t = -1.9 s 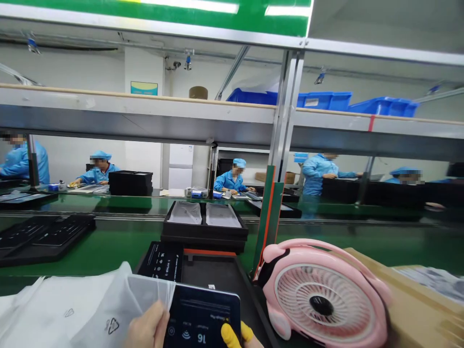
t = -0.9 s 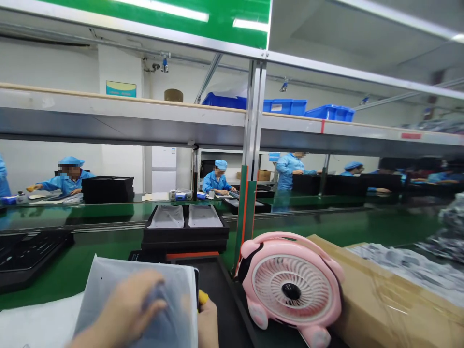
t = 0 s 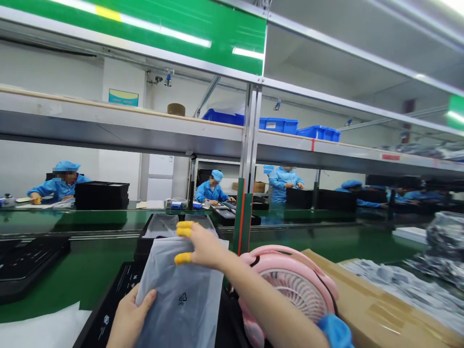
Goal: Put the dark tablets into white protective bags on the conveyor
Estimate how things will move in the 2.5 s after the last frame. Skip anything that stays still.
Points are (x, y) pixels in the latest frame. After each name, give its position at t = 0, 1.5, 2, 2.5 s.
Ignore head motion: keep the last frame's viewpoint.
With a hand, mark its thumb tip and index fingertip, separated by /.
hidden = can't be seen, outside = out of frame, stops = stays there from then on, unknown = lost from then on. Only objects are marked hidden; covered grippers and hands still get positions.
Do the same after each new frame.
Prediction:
left hand: (155, 287)/(155, 288) outside outside (42, 342)/outside

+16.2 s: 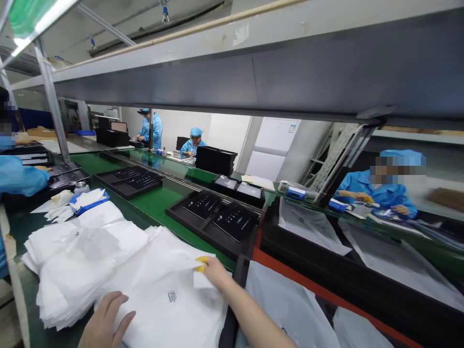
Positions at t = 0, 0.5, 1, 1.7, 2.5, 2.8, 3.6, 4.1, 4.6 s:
stack of white bags: (168, 292) (159, 292) (162, 299) (157, 301) (158, 306) (162, 305) (166, 295) (157, 293) (164, 298)
left hand: (131, 313)/(129, 301) outside (177, 298)/(176, 310) outside unknown
right hand: (197, 271)/(189, 268) (178, 278)/(167, 273) (185, 287)/(175, 289) (200, 259)/(191, 256) (187, 294)/(185, 282) (194, 265)/(190, 266) unknown

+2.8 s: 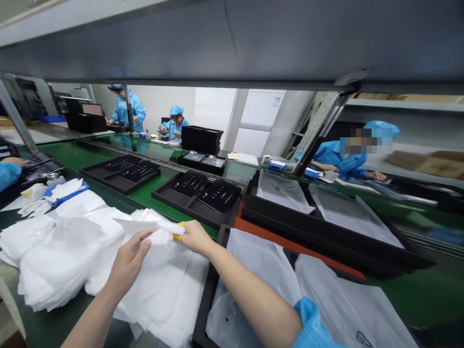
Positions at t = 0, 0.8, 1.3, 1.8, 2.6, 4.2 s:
stack of white bags: (154, 276) (157, 267) (151, 265) (153, 271) (155, 264) (150, 262)
left hand: (150, 241)/(152, 235) (152, 221)/(155, 222) (158, 296)/(165, 292) (152, 236)/(151, 245) (142, 232)/(145, 226) unknown

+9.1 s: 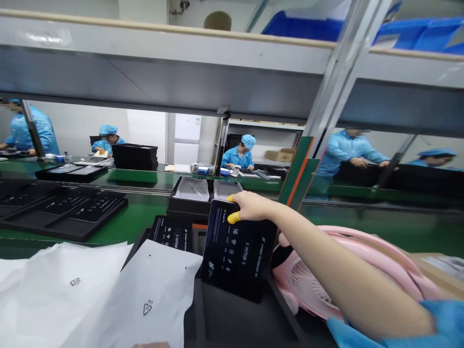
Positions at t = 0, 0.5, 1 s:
dark tablet: (238, 249) (261, 233) (362, 301)
white protective bag: hidden (131, 268) (193, 286)
right hand: (230, 223)/(228, 213) (284, 222)/(287, 215) (359, 287)/(376, 264)

